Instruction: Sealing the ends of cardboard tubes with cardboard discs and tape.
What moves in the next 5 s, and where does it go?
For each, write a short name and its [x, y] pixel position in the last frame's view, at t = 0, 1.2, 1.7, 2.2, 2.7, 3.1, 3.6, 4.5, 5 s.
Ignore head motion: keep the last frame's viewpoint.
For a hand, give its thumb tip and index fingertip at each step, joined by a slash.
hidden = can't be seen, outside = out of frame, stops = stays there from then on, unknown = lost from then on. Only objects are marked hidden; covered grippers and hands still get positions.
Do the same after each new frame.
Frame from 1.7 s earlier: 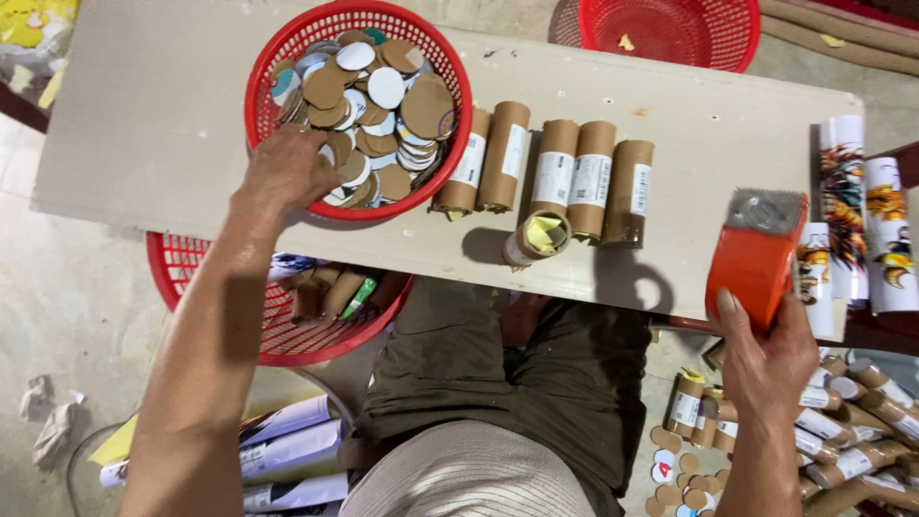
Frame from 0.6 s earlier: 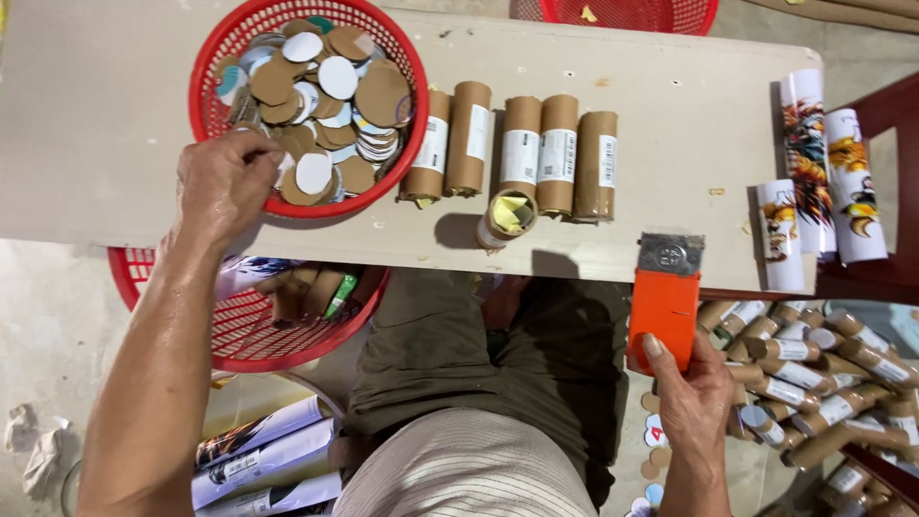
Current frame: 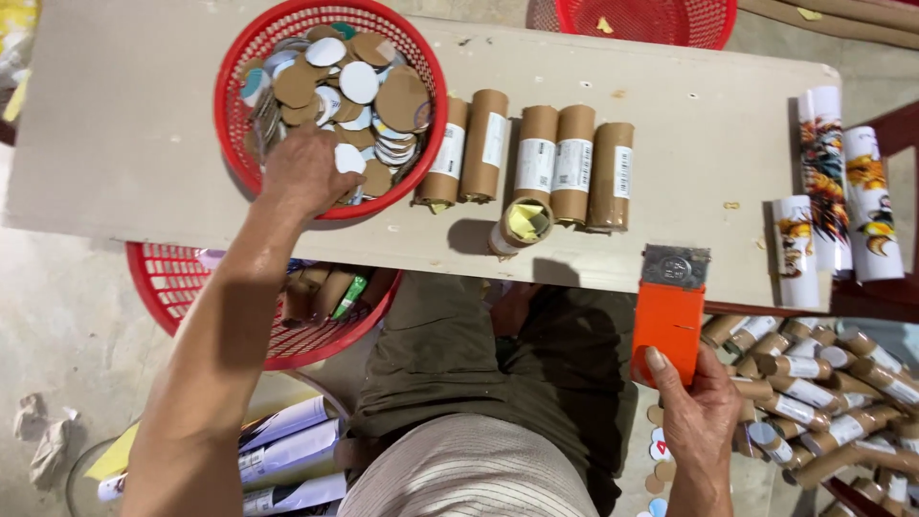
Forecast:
orange tape dispenser: [669, 316] [641, 330] [572, 378] [619, 339] [618, 317] [591, 297] [594, 277] [616, 355] [596, 378]
white cardboard disc: [346, 161] [538, 213] [529, 217] [529, 217] [529, 217] [529, 217] [523, 211] [530, 228] [530, 228]
left hand: [358, 184]/[329, 155] [543, 239]/[512, 161] [526, 316]/[538, 324] [483, 164]/[482, 173] [504, 185]/[504, 193] [498, 226]/[481, 168] [544, 241]/[516, 190] [542, 293]/[569, 308] [500, 295]/[532, 332]
right hand: [656, 353]/[665, 335] [642, 383]/[644, 360] [594, 437]/[600, 392] [635, 358]/[640, 374] [629, 318]/[646, 331] [597, 299]/[610, 319] [578, 282]/[632, 296] [641, 375]/[654, 364] [615, 406]/[622, 374]

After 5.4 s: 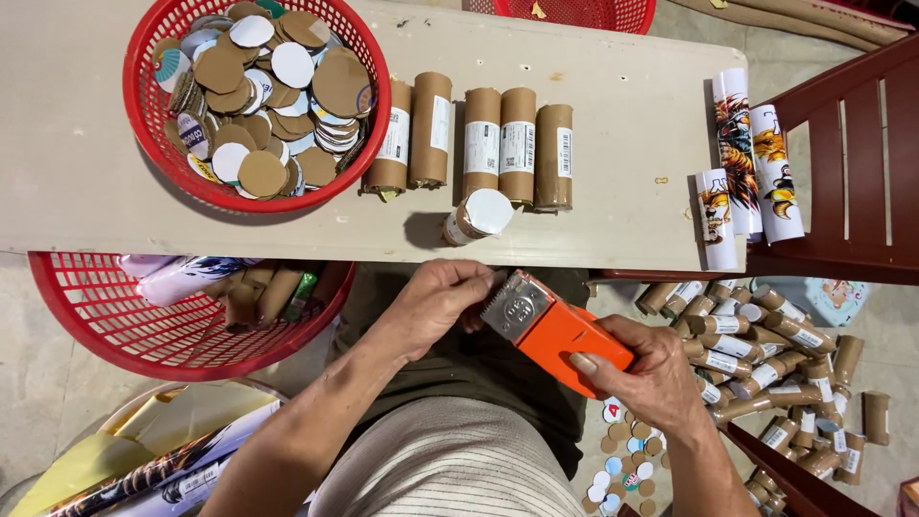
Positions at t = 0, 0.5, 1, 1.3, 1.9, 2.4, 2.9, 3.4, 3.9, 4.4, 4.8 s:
orange tape dispenser: [557, 333] [586, 277] [550, 265] [562, 265] [606, 277] [601, 307] stops
labelled cardboard tube: [477, 218] [477, 218] [477, 218] [481, 225] [468, 221] [469, 227] [413, 238] [444, 213] [438, 223] [433, 216] [433, 216]
brown cardboard disc: [261, 172] [261, 172] [261, 172] [261, 172] [261, 172] [261, 172] [261, 172] [261, 172] [261, 172] [251, 164] [423, 197]
left hand: [493, 282]/[500, 302] [453, 162]/[454, 184] [468, 208]/[438, 164] [512, 222]/[489, 193] [505, 214]/[468, 179] [503, 242]/[465, 200] [405, 277]/[391, 215] [499, 203]/[471, 176] [471, 163]/[440, 126] [274, 184]/[233, 162] [429, 219]/[419, 182]
right hand: [576, 358]/[580, 339] [598, 283]/[604, 288] [556, 269]/[570, 287] [554, 267]/[587, 291] [609, 286]/[631, 286] [607, 311]/[618, 321] [610, 304]/[618, 318] [609, 306]/[611, 323] [608, 311]/[627, 318] [608, 308]/[628, 317] [610, 312]/[622, 322]

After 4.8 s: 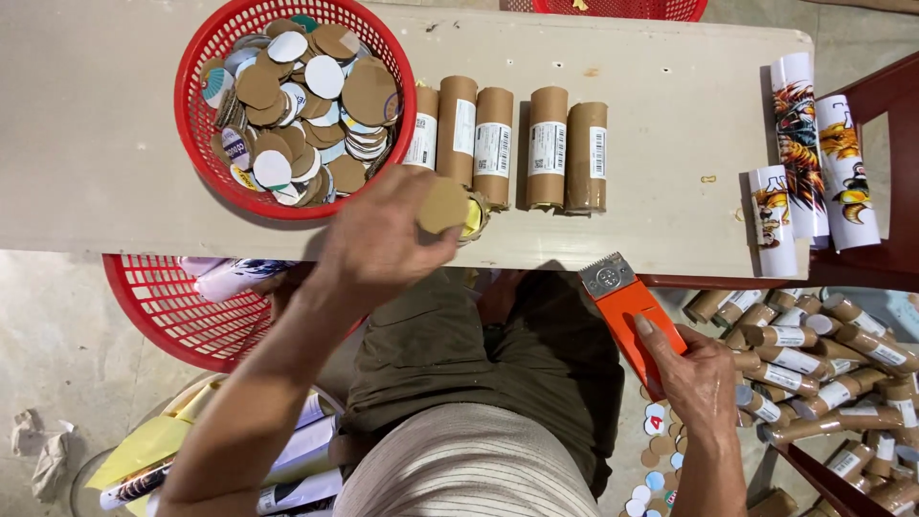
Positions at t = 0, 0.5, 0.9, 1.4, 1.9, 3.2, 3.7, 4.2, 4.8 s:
orange tape dispenser: [632, 319] [628, 319] [622, 321] [553, 363] [541, 370] [542, 272] [565, 288] [582, 340] [547, 349]
brown cardboard disc: [442, 205] [461, 212] [466, 212] [456, 216] [456, 216] [467, 217] [479, 221] [466, 226] [466, 226]
left hand: [446, 228]/[438, 191] [474, 241]/[451, 190] [477, 243]/[427, 165] [478, 313]/[494, 331] [471, 319]/[487, 329] [503, 248]/[451, 176] [478, 257]/[477, 188] [471, 277]/[489, 271] [474, 304]/[490, 315]
right hand: [643, 324]/[659, 335] [635, 324]/[645, 338] [635, 333]/[643, 334] [576, 393]/[590, 360] [559, 394]/[562, 360] [537, 276]/[569, 295] [565, 300]/[602, 294] [607, 357]/[615, 350] [565, 372]/[575, 357]

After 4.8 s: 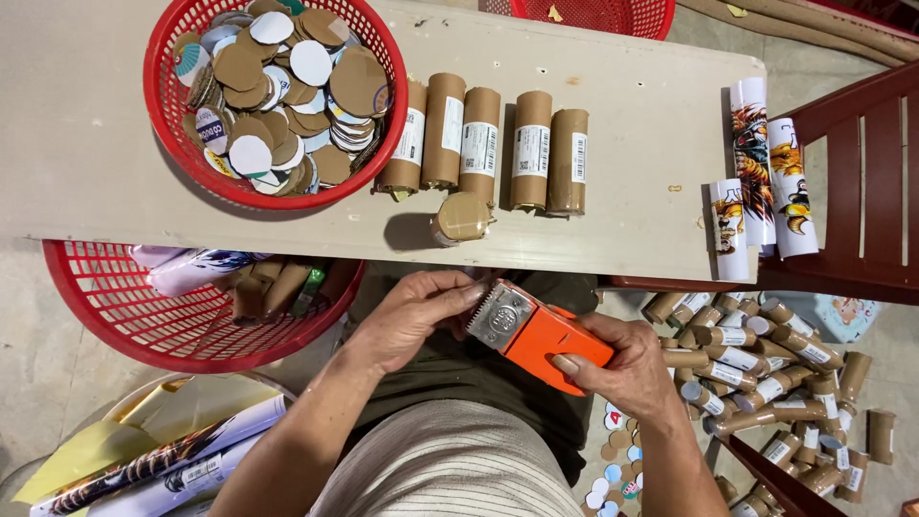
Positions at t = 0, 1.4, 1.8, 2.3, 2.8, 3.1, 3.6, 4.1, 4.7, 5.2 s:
orange tape dispenser: [538, 337] [533, 272] [572, 297] [487, 336] [494, 379] [510, 377] [516, 368] [515, 364] [506, 365] [503, 366]
labelled cardboard tube: [458, 223] [464, 228] [465, 240] [397, 225] [833, 338] hidden hidden hidden hidden hidden
brown cardboard disc: [464, 215] [470, 221] [471, 232] [404, 209] hidden hidden hidden hidden hidden hidden
labelled cardboard tube: [478, 146] [478, 146] [478, 146] [478, 146] [478, 146] [478, 146] [534, 177] [532, 166] [497, 195] [494, 193]
left hand: [473, 291]/[486, 304] [498, 228]/[476, 198] [500, 227]/[466, 184] [441, 234]/[386, 195] [887, 372]/[865, 263] [564, 159]/[531, 103] [509, 148]/[495, 104] [524, 172]/[506, 117] [506, 222]/[486, 159] [308, 151]/[282, 123]
right hand: [557, 360]/[563, 346] [535, 277]/[546, 286] [568, 310]/[597, 297] [491, 331]/[519, 359] [503, 375]/[499, 348] [511, 371]/[534, 400] [519, 362]/[533, 391] [518, 361]/[534, 392] [513, 361]/[525, 383] [508, 360]/[521, 386]

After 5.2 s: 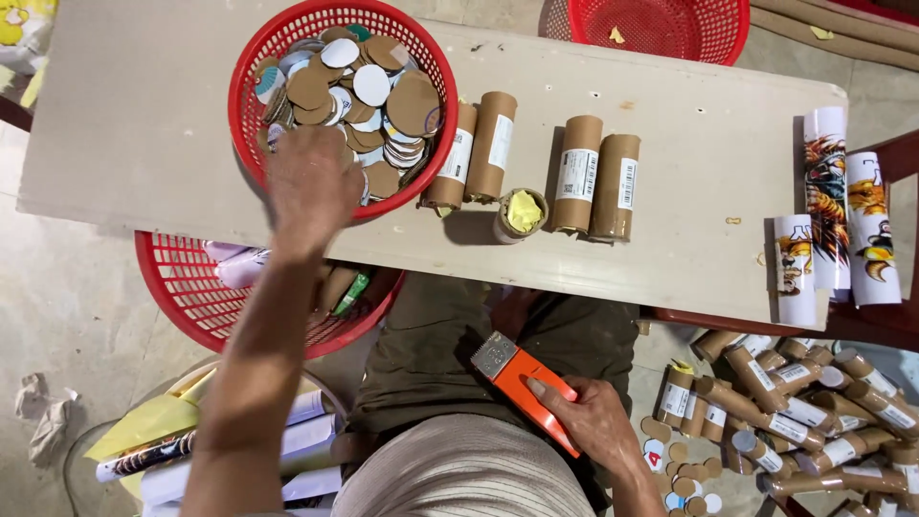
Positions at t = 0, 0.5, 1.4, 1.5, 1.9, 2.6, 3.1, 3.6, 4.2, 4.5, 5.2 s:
orange tape dispenser: [528, 389] [528, 384] [533, 388] [533, 385] [538, 382] [574, 357] [631, 296] [598, 266] [603, 252] [614, 281] [608, 321]
brown cardboard disc: hidden [280, 142] [532, 205] [530, 205] [532, 208] [534, 209] [534, 209] [534, 209] [537, 209] [535, 206] [533, 215]
left hand: [358, 171]/[338, 146] [311, 172]/[323, 172] [525, 187]/[521, 183] [522, 187]/[517, 184] [526, 189]/[518, 191] [517, 286]/[528, 304] [505, 152]/[505, 157] [512, 193]/[514, 194] [558, 223]/[530, 181] [538, 250]/[541, 191] [537, 263]/[558, 280]
right hand: [534, 384]/[547, 412] [535, 381]/[553, 416] [539, 385]/[553, 412] [540, 385]/[553, 409] [546, 380]/[555, 397] [588, 383]/[603, 366] [644, 304]/[650, 327] [609, 272]/[628, 291] [588, 260]/[640, 291] [612, 294]/[661, 318] [633, 342]/[641, 336]

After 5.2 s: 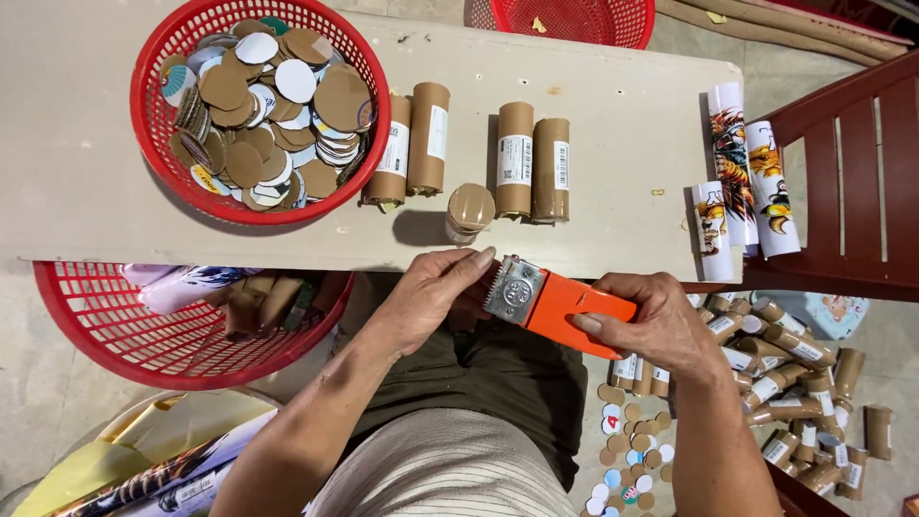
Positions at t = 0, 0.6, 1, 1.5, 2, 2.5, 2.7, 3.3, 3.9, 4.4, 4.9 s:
orange tape dispenser: [557, 304] [545, 297] [544, 319] [556, 331] [584, 276] [549, 248] [553, 250] [564, 239] [586, 322] [596, 325] [607, 327]
labelled cardboard tube: [467, 215] [467, 215] [467, 215] [467, 215] [467, 215] [467, 215] [467, 215] [472, 216] [478, 196] [466, 206] [502, 202]
brown cardboard disc: [471, 205] [471, 205] [471, 205] [471, 205] [471, 205] [471, 205] [471, 205] [480, 206] [499, 156] hidden hidden
left hand: [483, 256]/[506, 270] [482, 270]/[499, 279] [483, 282]/[497, 286] [488, 285]/[500, 285] [403, 180]/[409, 182] [450, 205]/[458, 206] [447, 207]/[408, 165] [502, 219]/[474, 179] [487, 240]/[450, 212] [457, 205]/[467, 179] [513, 231]/[511, 161]
right hand: [582, 322]/[588, 315] [555, 323]/[572, 297] [559, 336]/[567, 319] [581, 345]/[579, 333] [595, 285]/[603, 286] [557, 252]/[574, 257] [560, 248]/[572, 253] [542, 265]/[601, 269] [592, 322]/[611, 342] [605, 324]/[614, 346] [614, 328]/[621, 350]

